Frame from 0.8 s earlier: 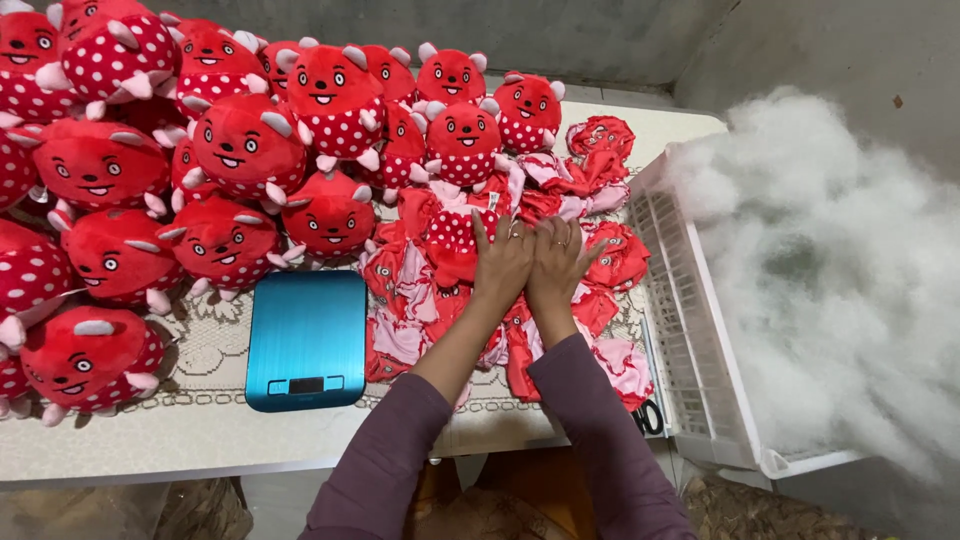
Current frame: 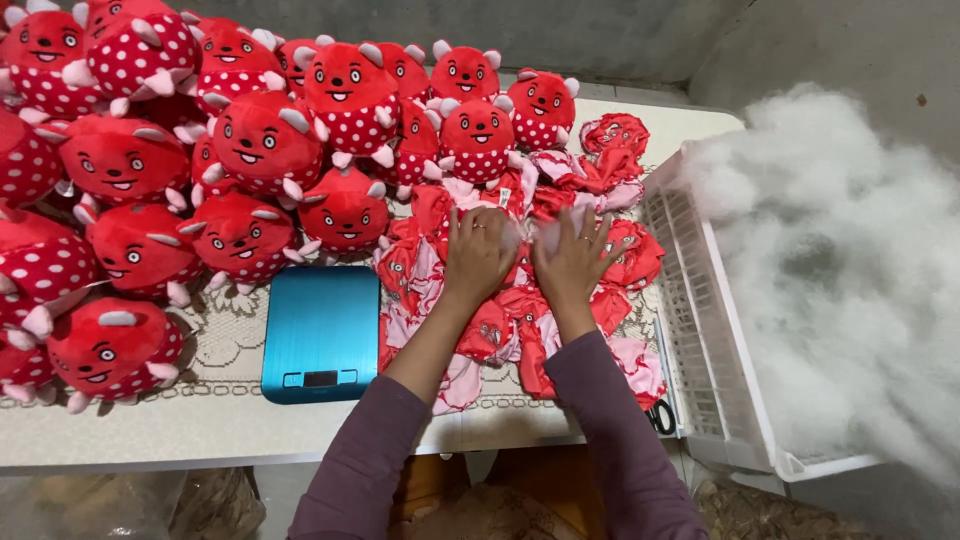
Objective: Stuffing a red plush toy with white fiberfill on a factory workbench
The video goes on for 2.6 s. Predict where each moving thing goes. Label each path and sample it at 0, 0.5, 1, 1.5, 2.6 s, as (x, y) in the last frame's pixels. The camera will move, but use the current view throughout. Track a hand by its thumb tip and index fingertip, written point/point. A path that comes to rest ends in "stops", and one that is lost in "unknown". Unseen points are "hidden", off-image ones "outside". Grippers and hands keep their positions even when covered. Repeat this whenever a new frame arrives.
red polka-dot plush toy: (502, 240) (483, 242) stops
left hand: (516, 242)/(502, 219) (484, 271)/(481, 217) (475, 252)/(472, 223) (463, 246)/(456, 216) (467, 242)/(458, 212)
right hand: (536, 238)/(561, 209) (506, 233)/(508, 209) (491, 261)/(487, 252) (484, 265)/(474, 254) (490, 268)/(476, 245)

